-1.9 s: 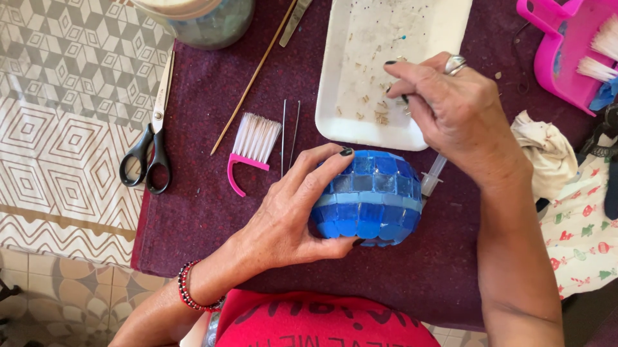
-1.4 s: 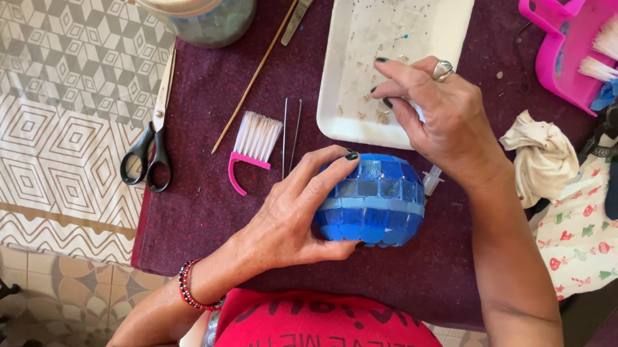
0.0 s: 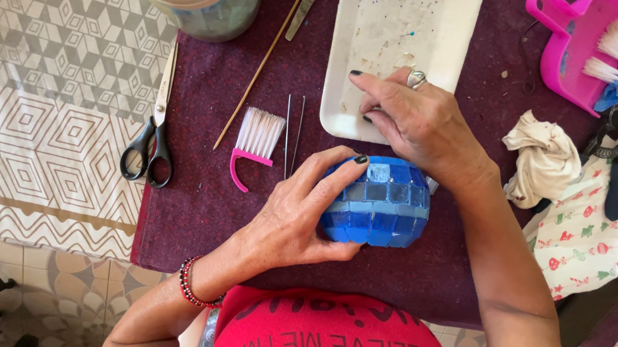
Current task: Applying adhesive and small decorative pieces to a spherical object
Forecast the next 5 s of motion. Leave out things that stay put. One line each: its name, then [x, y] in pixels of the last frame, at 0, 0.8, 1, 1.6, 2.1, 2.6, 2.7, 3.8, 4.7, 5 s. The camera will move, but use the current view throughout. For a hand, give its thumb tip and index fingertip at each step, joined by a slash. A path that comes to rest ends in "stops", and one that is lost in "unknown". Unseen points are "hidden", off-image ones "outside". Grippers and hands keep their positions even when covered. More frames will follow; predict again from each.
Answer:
blue mosaic sphere: [375, 201] [368, 193] [364, 195] [361, 197] [362, 196] [365, 195] stops
left hand: [360, 239]/[362, 165] [359, 228]/[350, 145] [360, 228]/[349, 146] [360, 228]/[348, 148] [359, 229]/[348, 148] [360, 228]/[349, 147] [360, 228]/[350, 147] [361, 228]/[349, 148] [361, 227]/[349, 145] [361, 228]/[345, 141]
right hand: [370, 105]/[357, 79] [429, 145]/[466, 126] [415, 208]/[458, 191] [396, 216]/[433, 198] [393, 216]/[408, 200] [407, 236]/[425, 241] [397, 245]/[437, 273] [405, 252]/[430, 260] [393, 302]/[445, 291] [385, 303]/[439, 309]

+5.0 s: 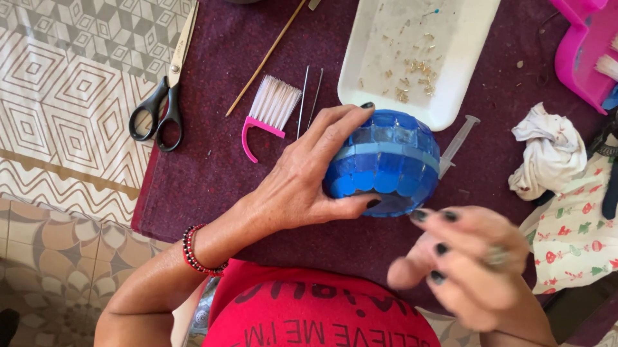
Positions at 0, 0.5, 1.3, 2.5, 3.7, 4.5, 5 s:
blue mosaic sphere: [382, 164] [398, 170] [409, 173] [395, 167] stops
clear plastic syringe: [450, 154] hidden hidden hidden [611, 148] [603, 177] [583, 228]
left hand: [373, 199]/[366, 108] [393, 212]/[362, 98] [383, 208]/[374, 121] [376, 191]/[375, 116] [378, 191]/[381, 119] [379, 194]/[382, 122] [380, 196]/[385, 124]
right hand: [392, 275]/[447, 280] [398, 218]/[438, 120] [405, 218]/[452, 123] unknown

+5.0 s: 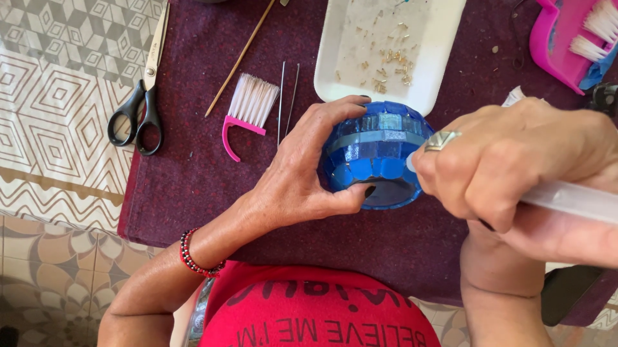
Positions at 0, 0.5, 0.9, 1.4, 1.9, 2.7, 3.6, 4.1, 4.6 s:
clear plastic syringe: [536, 193] [546, 146] [435, 157] [435, 133] stops
left hand: [362, 185]/[361, 112] [357, 186]/[354, 111] [354, 195]/[350, 120] [356, 193]/[354, 122] [356, 191]/[355, 122] [356, 192]/[356, 123] stops
right hand: [455, 215]/[519, 224] [581, 106]/[586, 82] [443, 130]/[447, 109] [444, 33]/[432, 10] [407, 34]/[407, 9] [389, 44]/[381, 17] [446, 11]/[451, 23] [452, 16]/[453, 26] [436, 42]/[437, 42]

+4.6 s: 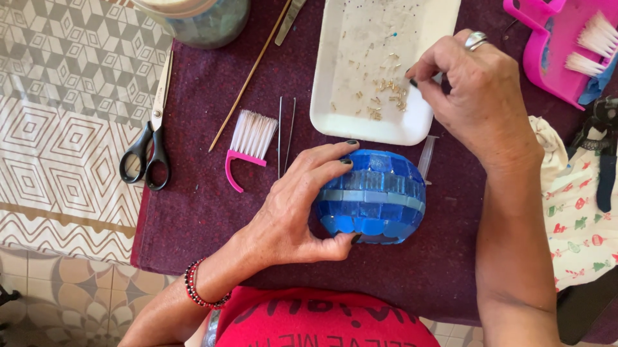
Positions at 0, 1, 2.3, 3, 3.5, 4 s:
right hand: [425, 74]/[425, 76] [398, 103]/[390, 100] [388, 110]/[385, 107] [391, 104]/[389, 104] [397, 97]/[402, 99] [408, 105]/[440, 96]

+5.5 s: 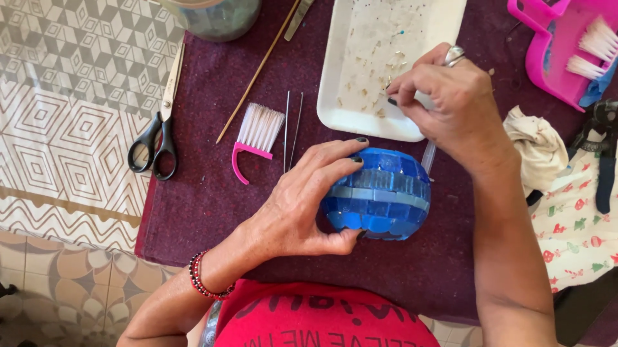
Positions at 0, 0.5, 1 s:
right hand: [397, 89]/[406, 102] [390, 89]/[390, 106] [403, 93]/[389, 111]

